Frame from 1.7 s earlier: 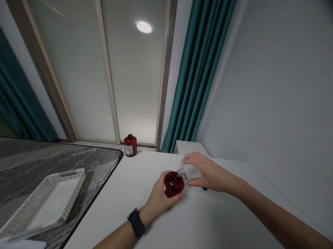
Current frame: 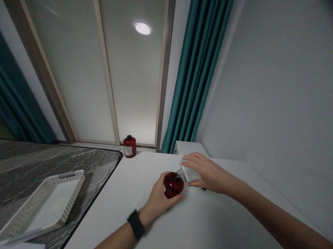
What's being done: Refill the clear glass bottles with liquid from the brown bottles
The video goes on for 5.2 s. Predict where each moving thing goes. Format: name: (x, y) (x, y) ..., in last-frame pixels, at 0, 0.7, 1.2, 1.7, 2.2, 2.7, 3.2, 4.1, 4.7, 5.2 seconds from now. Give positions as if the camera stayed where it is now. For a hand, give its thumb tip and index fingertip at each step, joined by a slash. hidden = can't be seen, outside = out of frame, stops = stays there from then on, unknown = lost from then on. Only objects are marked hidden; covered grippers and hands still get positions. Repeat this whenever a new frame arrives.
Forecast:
left hand: (179, 195)/(173, 174) (180, 195)/(173, 174) (179, 196)/(173, 174) (179, 196)/(174, 174) (179, 195)/(173, 174) (179, 195)/(174, 174) (180, 195)/(174, 174) (177, 196)/(172, 174) (179, 201)/(174, 177) (174, 187)/(166, 165)
right hand: (188, 187)/(180, 167) (188, 185)/(179, 167) (189, 184)/(180, 167) (190, 184)/(181, 167) (190, 184)/(180, 168) (190, 184)/(179, 169) (191, 183)/(179, 169) (188, 181)/(191, 161) (192, 179)/(196, 167) (189, 181)/(195, 168)

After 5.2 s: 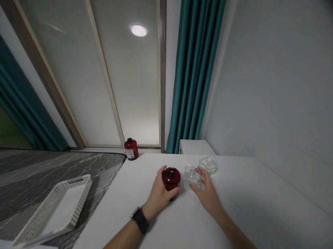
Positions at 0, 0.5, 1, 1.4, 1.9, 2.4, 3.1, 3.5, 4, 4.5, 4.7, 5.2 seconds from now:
brown bottle with white label: (171, 181) (172, 184) (175, 187) (175, 185) (176, 186) (176, 186) (176, 185) (176, 177) stops
square clear glass bottle: (193, 177) (194, 176) (194, 176) (195, 174) (193, 162) (179, 155) (167, 149) (167, 147) (169, 147) (174, 150) stops
left hand: (176, 188)/(166, 167) (172, 192)/(169, 168) (177, 194)/(173, 172) (179, 190)/(171, 172) (167, 165)/(171, 160) (175, 154)/(175, 147) (164, 149)/(163, 142) (164, 148)/(162, 141) (167, 148)/(164, 140) (171, 154)/(168, 141) (172, 156)/(170, 142) (173, 158)/(172, 142)
right hand: (191, 182)/(197, 168) (192, 181)/(198, 168) (191, 181)/(198, 167) (192, 180)/(200, 166) (191, 171)/(197, 152) (178, 164)/(181, 145) (178, 195)/(171, 174) (176, 182)/(173, 162) (182, 149)/(180, 144) (179, 155)/(182, 147) (180, 157)/(181, 143) (180, 159)/(180, 144)

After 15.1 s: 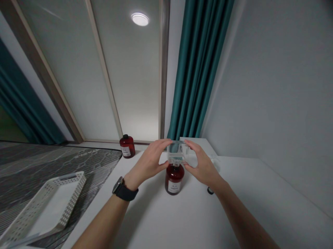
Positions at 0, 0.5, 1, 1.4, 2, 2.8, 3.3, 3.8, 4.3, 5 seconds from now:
left hand: (170, 159)/(174, 142) (170, 160)/(171, 139) (171, 160)/(171, 140) (171, 161)/(171, 140) (171, 162)/(172, 140) (172, 165)/(174, 142) (172, 166)/(175, 143) stops
right hand: (185, 161)/(184, 141) (184, 160)/(184, 140) (184, 156)/(183, 142) (183, 155)/(182, 142) (183, 159)/(184, 142) (184, 164)/(185, 143) (184, 166)/(184, 145) (185, 167)/(184, 146) stops

